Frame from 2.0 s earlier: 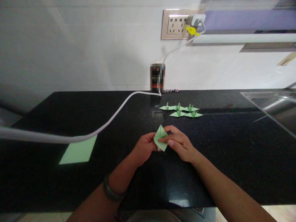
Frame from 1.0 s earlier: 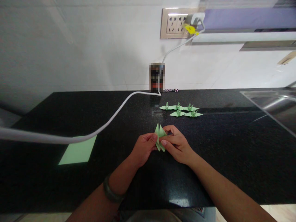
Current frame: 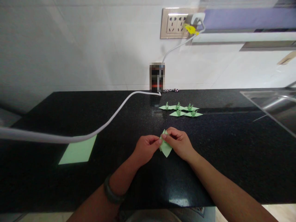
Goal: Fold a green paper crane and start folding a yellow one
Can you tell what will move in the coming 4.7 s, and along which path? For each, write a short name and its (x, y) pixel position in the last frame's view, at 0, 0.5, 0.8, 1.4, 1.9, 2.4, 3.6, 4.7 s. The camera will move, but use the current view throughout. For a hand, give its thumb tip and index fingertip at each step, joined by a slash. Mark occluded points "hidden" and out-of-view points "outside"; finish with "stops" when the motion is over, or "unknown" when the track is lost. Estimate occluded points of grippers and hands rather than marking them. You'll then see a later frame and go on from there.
partly folded green paper crane: (165, 144) (156, 132) (156, 131) (160, 138) (158, 133) (158, 142) (158, 143) (159, 146)
left hand: (163, 141)/(165, 144) (155, 132)/(155, 134) (158, 136)/(153, 125) (160, 141)/(161, 131) (161, 138)/(155, 129) (160, 139)/(159, 139) (158, 135)/(157, 137) (156, 136)/(157, 137)
right hand: (164, 136)/(163, 139) (166, 139)/(167, 127) (164, 140)/(160, 137) (167, 140)/(161, 133) (163, 136)/(161, 137) (163, 144)/(161, 145) (160, 136)/(158, 139) (159, 138)/(160, 142)

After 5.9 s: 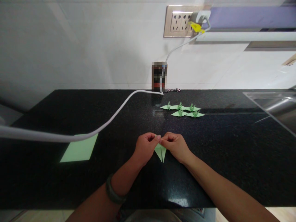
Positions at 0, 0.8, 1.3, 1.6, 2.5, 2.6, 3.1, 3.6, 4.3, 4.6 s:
partly folded green paper crane: (160, 149) (159, 149) (157, 146) (160, 142) (161, 146) stops
left hand: (161, 136)/(160, 141) (160, 137)/(161, 139) (157, 133)/(160, 135) (158, 134)/(160, 134) (161, 137)/(162, 139) (160, 137)/(162, 139) (160, 137)/(163, 140) (160, 138)/(164, 139) (164, 143)/(164, 141) (163, 142)/(163, 142)
right hand: (161, 140)/(161, 144) (160, 140)/(160, 144) (160, 139)/(159, 144) (162, 136)/(161, 140) (162, 137)/(163, 137) (162, 137)/(163, 137) (162, 137)/(163, 138) (162, 138)/(164, 138) stops

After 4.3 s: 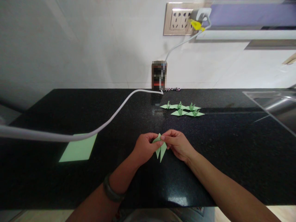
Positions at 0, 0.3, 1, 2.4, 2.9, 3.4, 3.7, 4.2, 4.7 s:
partly folded green paper crane: (160, 147) (160, 147) (160, 149) (161, 147) (162, 153) (161, 147) (160, 148) stops
left hand: (164, 143)/(164, 141) (163, 142)/(163, 142) (163, 142)/(163, 143) (163, 142)/(158, 132) (165, 146)/(161, 134) (161, 138)/(159, 139) (162, 139)/(159, 140) (162, 139)/(160, 140) (163, 141)/(161, 142)

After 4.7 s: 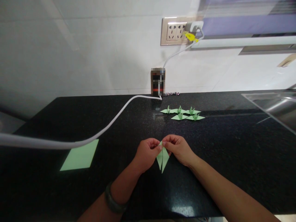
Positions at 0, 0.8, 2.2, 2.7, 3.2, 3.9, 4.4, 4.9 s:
partly folded green paper crane: (162, 156) (160, 149) (161, 143) (163, 144) (161, 146) (160, 147) stops
left hand: (164, 147)/(163, 147) (160, 141)/(159, 142) (165, 143)/(160, 138) (160, 138)/(165, 137) (157, 136)/(165, 138) (162, 141)/(163, 141) (162, 143)/(164, 145) (164, 144)/(165, 146)
right hand: (162, 143)/(163, 145) (161, 144)/(162, 146) (163, 142)/(163, 144) (164, 141)/(166, 145) (162, 142)/(165, 145) (164, 141)/(163, 141) (166, 139)/(164, 140) (167, 137)/(164, 139)

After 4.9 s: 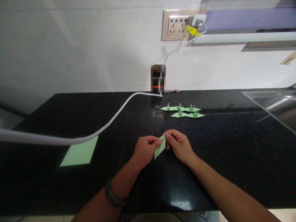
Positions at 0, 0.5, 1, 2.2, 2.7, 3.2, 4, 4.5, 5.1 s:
partly folded green paper crane: (160, 146) (160, 147) (160, 147) (160, 147) (159, 147) (154, 134) (159, 141) (160, 142) (162, 145)
left hand: (163, 140)/(164, 143) (163, 140)/(165, 143) (163, 141)/(164, 144) (163, 142)/(164, 144) (164, 142)/(163, 144) (157, 134)/(156, 131) (162, 138)/(162, 140) (164, 142)/(163, 144) (165, 145)/(165, 148)
right hand: (166, 134)/(163, 136) (161, 139)/(162, 139) (162, 139)/(162, 140) (162, 139)/(162, 140) (165, 135)/(162, 139) (164, 137)/(164, 138) (164, 136)/(164, 140) (164, 137)/(162, 139) (171, 130)/(168, 132)

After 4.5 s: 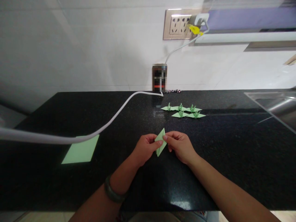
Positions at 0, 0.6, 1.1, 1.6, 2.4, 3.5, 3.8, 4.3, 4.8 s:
partly folded green paper crane: (160, 142) (162, 145) (166, 142) (170, 136) (165, 135) (164, 136) (164, 141) (161, 134) (162, 133)
left hand: (164, 141)/(164, 144) (166, 145)/(165, 147) (168, 145)/(168, 149) (165, 141)/(164, 148) (164, 141)/(163, 146) (160, 135)/(163, 144) (162, 137)/(162, 134) (159, 135)/(156, 129) (159, 135)/(157, 132)
right hand: (165, 137)/(163, 139) (171, 130)/(168, 132) (165, 137)/(165, 141) (171, 130)/(172, 135) (163, 139)/(162, 140) (167, 134)/(169, 142) (166, 135)/(169, 143) (166, 135)/(167, 141) (167, 133)/(168, 140)

